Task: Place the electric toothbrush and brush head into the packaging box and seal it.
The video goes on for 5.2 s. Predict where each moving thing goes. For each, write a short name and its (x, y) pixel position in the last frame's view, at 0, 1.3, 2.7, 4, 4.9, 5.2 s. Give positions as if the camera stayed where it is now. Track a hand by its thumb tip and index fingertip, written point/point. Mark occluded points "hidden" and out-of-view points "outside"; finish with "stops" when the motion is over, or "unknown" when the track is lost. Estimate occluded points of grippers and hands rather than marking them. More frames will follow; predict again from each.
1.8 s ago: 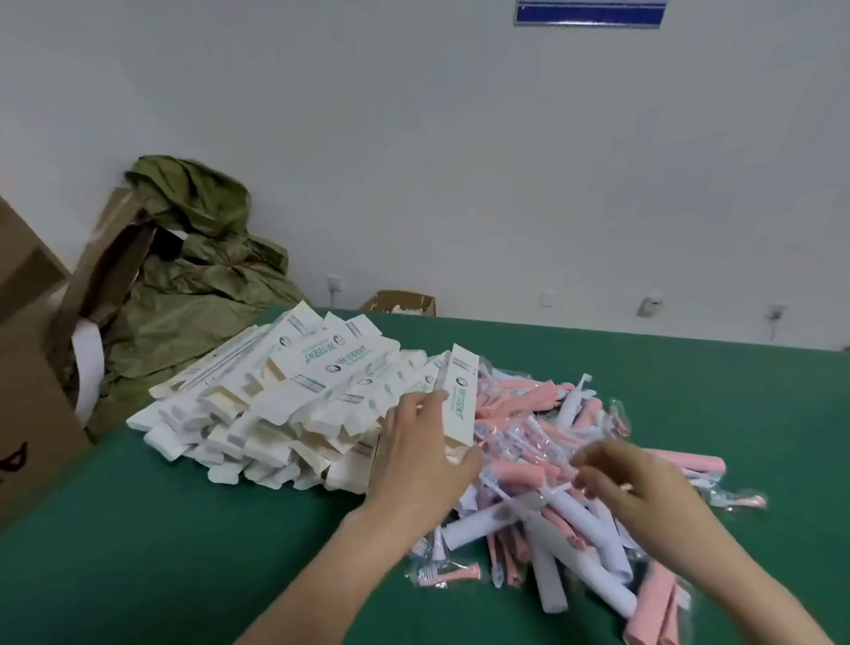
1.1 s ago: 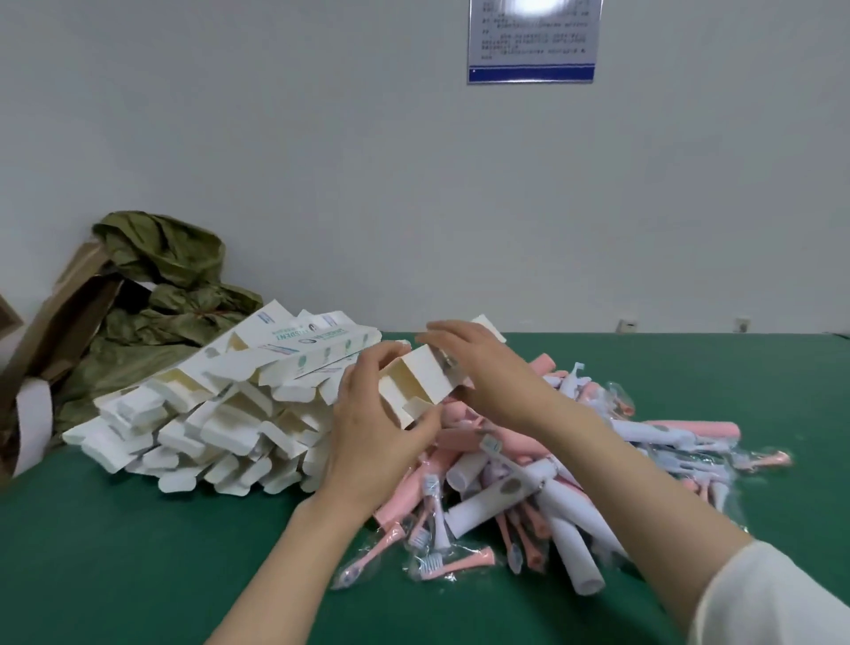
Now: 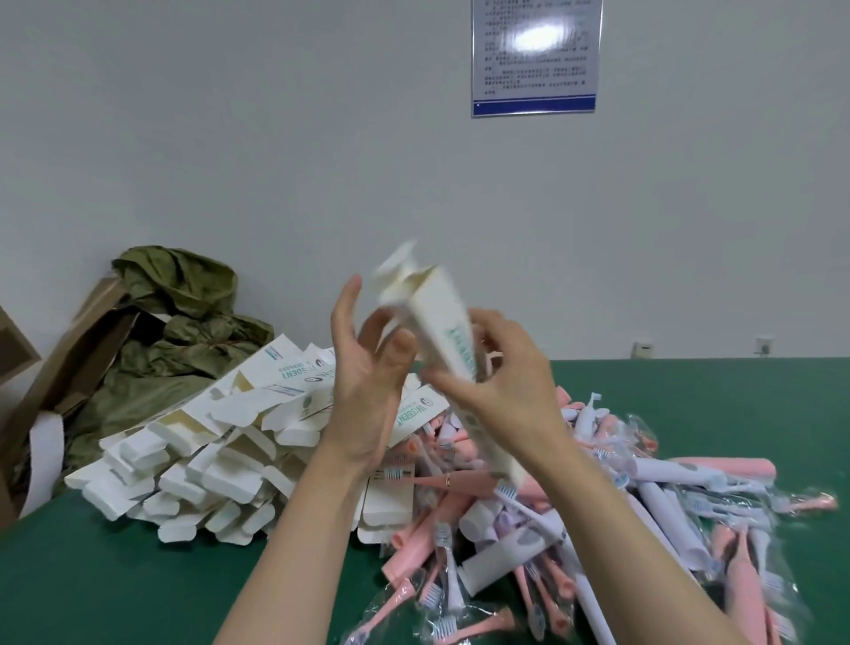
white toothbrush packaging box: (449, 352) (465, 352) (464, 337) (453, 503) (357, 539) (359, 541)
left hand: (424, 335)/(379, 278) (470, 322)/(464, 283) (496, 347)/(448, 299) (523, 534)/(482, 421) (471, 446)/(450, 435) (487, 482)/(453, 435)
right hand: (419, 373)/(443, 320) (433, 392)/(440, 317) (530, 287)/(514, 243) (515, 413)/(504, 434) (465, 452)/(454, 481) (463, 463)/(469, 491)

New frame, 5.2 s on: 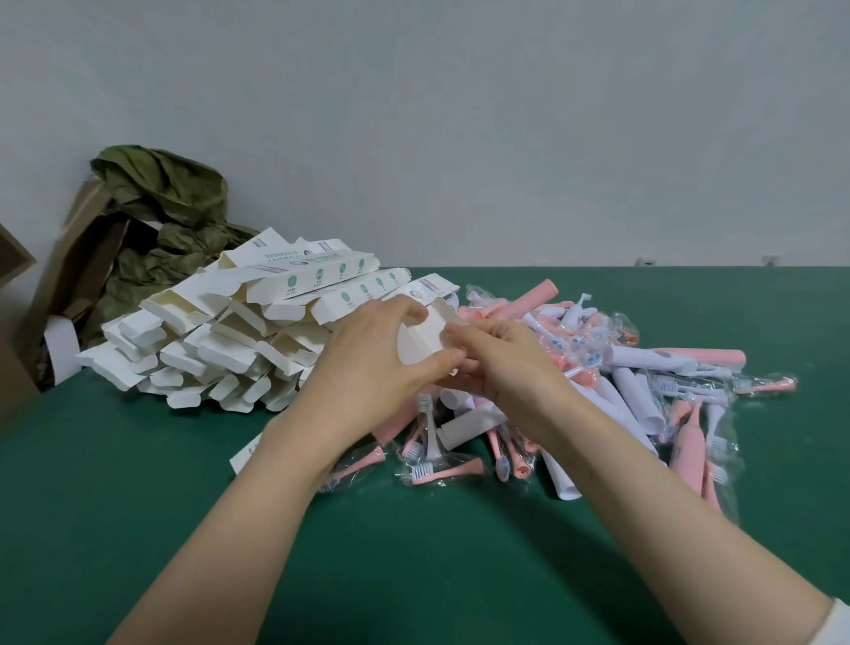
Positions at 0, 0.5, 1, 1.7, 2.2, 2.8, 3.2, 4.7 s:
white toothbrush packaging box: (343, 396) (309, 417) (299, 433) (337, 407) (336, 402) (330, 415) (326, 420) (307, 420)
pink electric toothbrush: (484, 361) (484, 361) (505, 323) (519, 260) hidden hidden hidden hidden
wrapped pink brush head: hidden hidden hidden hidden (489, 336) (478, 329) (449, 323) hidden
left hand: (461, 346)/(433, 309) (417, 362)/(398, 316) (422, 376)/(403, 326) (448, 346)/(418, 301) (444, 349)/(412, 301) (440, 363)/(416, 320) (446, 360)/(415, 323) (425, 369)/(399, 316)
right hand: (441, 334)/(445, 356) (502, 311)/(494, 316) (540, 317)/(533, 309) (582, 221)/(584, 192) (497, 294)/(494, 306) (492, 327)/(495, 326) (446, 319)/(463, 300) (535, 308)/(527, 308)

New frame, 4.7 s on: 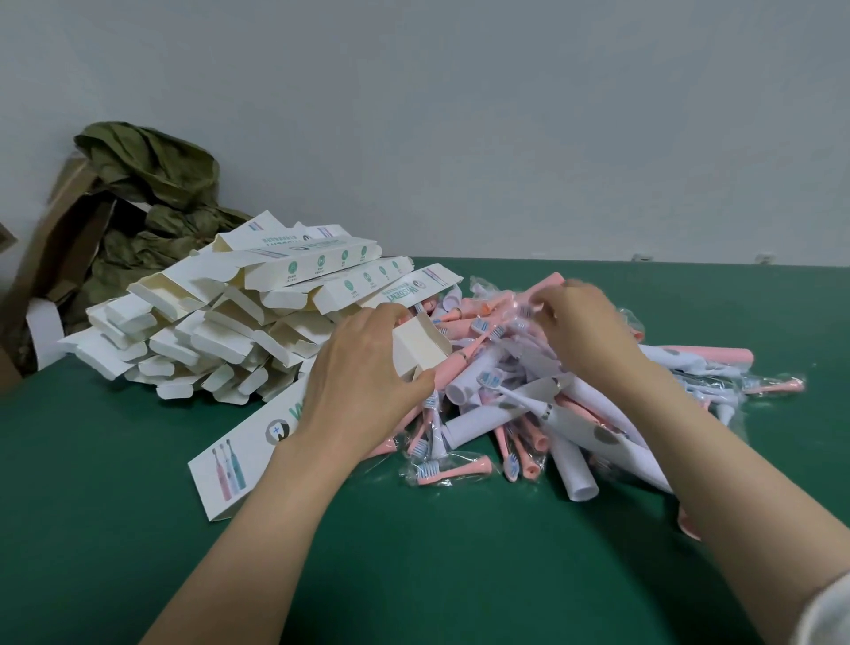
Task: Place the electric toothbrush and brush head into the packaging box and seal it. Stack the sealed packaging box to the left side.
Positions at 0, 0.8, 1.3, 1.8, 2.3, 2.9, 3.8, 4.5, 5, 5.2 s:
white toothbrush packaging box: (308, 415) (292, 407) (290, 395) (311, 375) (301, 378) (311, 387) outside outside stops
white toothbrush packaging box: (308, 261) (308, 261) (308, 261) (308, 261) (308, 261) (308, 261) (308, 261) (318, 253) (306, 242) (337, 256)
wrapped pink brush head: (529, 309) (399, 316) (399, 309) hidden hidden hidden hidden hidden hidden hidden
left hand: (433, 364)/(406, 307) (425, 362)/(392, 297) (406, 343)/(381, 285) (440, 352)/(391, 291) (412, 369)/(384, 290) (409, 342)/(390, 287) (44, 428)/outside (336, 307)/(318, 249) (230, 231)/(230, 217) (248, 204)/(241, 175)
right hand: (547, 302)/(537, 301) (388, 314)/(391, 322) (396, 309)/(393, 298) (418, 291)/(421, 323) (410, 314)/(379, 308) (404, 326)/(398, 292) (441, 370)/(444, 371) (444, 361)/(440, 358) (460, 345)/(451, 330) (426, 298)/(450, 230)

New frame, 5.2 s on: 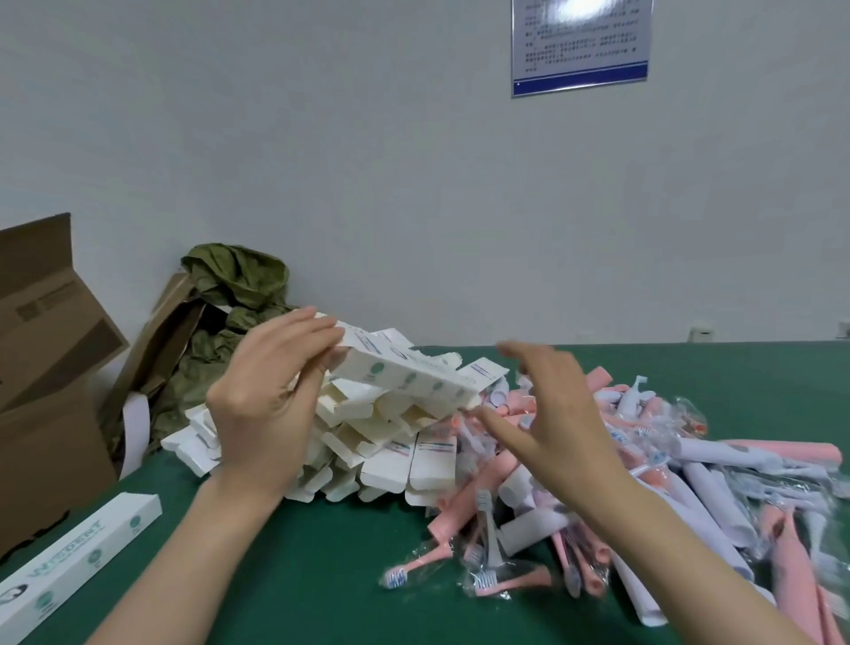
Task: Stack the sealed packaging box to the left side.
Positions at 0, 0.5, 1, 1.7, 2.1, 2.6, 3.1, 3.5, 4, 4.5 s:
white toothbrush packaging box: (396, 367) (472, 334) (527, 318) (520, 336) (487, 331) (475, 405) (389, 458) (394, 456) (409, 453) (370, 496)
pink electric toothbrush: (594, 380) (594, 380) (594, 380) (594, 380) (594, 380) (594, 380) (594, 380) (594, 380) (594, 380) (566, 397)
left hand: (333, 341)/(330, 321) (459, 328)/(397, 269) (561, 327)/(537, 274) (561, 338)/(540, 299) (531, 333)/(457, 283) (422, 454)/(362, 371) (449, 468)/(448, 392) (437, 406)/(442, 440) (484, 448)/(468, 390) (468, 445)/(455, 403)
right hand: (474, 406)/(492, 345) (464, 385)/(475, 328) (580, 253)/(547, 228) (535, 320)/(528, 263) (608, 260)/(570, 241) (552, 377)/(541, 389) (472, 388)/(467, 408) (465, 418)/(466, 422) (488, 388)/(481, 406) (583, 379)/(588, 397)

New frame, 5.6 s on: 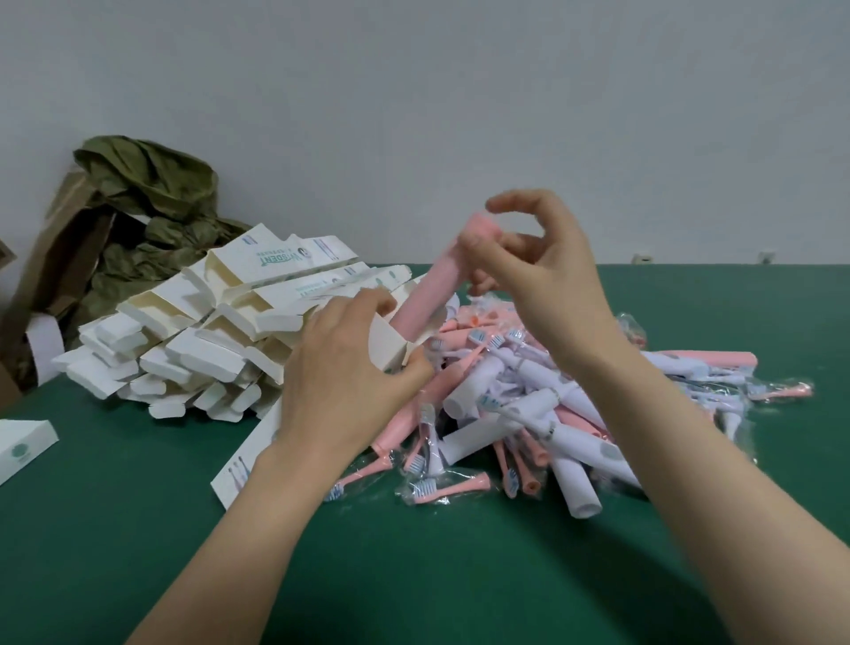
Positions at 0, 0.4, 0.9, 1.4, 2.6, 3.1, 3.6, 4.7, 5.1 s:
white toothbrush packaging box: (312, 412) (318, 398) (281, 409) (284, 418) (263, 425) (257, 424) (261, 432) stops
wrapped pink brush head: (458, 339) (458, 339) (442, 339) (437, 269) hidden hidden hidden hidden hidden
wrapped pink brush head: hidden hidden hidden (476, 320) (476, 320) (478, 324) (464, 264) (359, 329) (352, 309)
left hand: (420, 346)/(394, 302) (412, 339)/(386, 302) (378, 341)/(358, 306) (408, 356)/(381, 306) (377, 357)/(329, 286) (373, 361)/(327, 286) (394, 373)/(353, 312) (404, 385)/(366, 318) (402, 376)/(359, 320)
right hand: (470, 234)/(487, 213) (462, 290)/(462, 302) (436, 331)/(472, 351) (482, 264)/(473, 264) (476, 318)/(477, 304) (482, 316)/(473, 318) (469, 232)/(442, 238) (406, 332)/(360, 323) (380, 316)/(399, 307)

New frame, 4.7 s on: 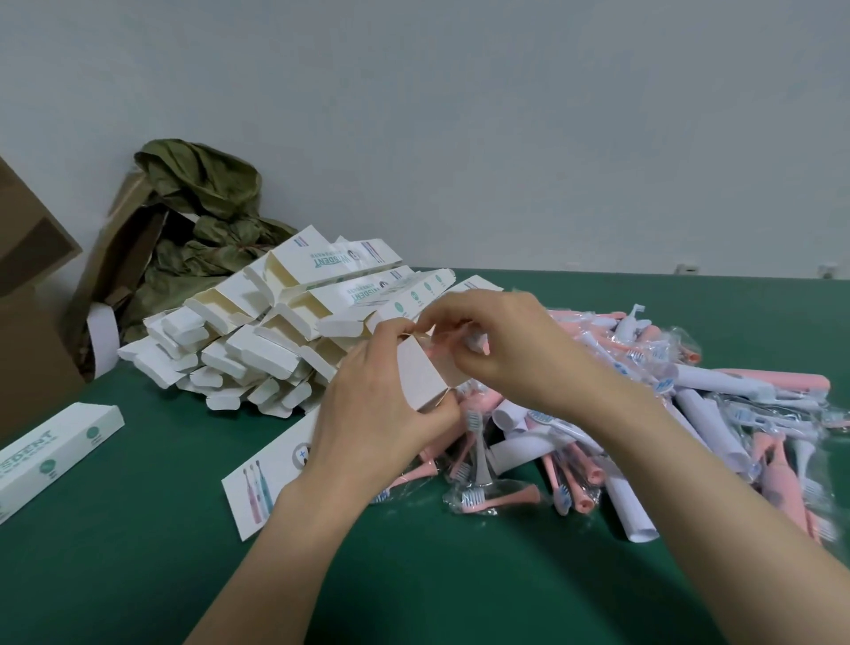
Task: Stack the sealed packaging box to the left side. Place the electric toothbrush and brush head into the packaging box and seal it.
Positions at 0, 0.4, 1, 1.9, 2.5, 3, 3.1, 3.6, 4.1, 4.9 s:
white toothbrush packaging box: (332, 436) (328, 435) (316, 437) (321, 402) (354, 390) (302, 373) (172, 357) outside outside outside
white toothbrush packaging box: (401, 299) (401, 299) (401, 299) (401, 299) (401, 299) (401, 299) (401, 299) (401, 299) (401, 299) (471, 279)
wrapped pink brush head: (432, 336) (424, 316) hidden hidden hidden hidden hidden hidden hidden hidden
left hand: (462, 393)/(423, 323) (459, 384)/(415, 325) (437, 382)/(398, 318) (417, 333)/(394, 308) (417, 380)/(391, 322) (369, 367)/(351, 281) (269, 343)/(237, 254) (25, 457)/outside (116, 373)/(88, 328) (430, 353)/(432, 333)
right hand: (462, 339)/(417, 328) (437, 322)/(456, 313) (427, 352)/(385, 336) (405, 316)/(362, 311) (436, 321)/(424, 287) (440, 313)/(425, 295) (429, 324)/(401, 328) (366, 465)/(353, 461) (381, 446)/(362, 441) (483, 275)/(438, 305)

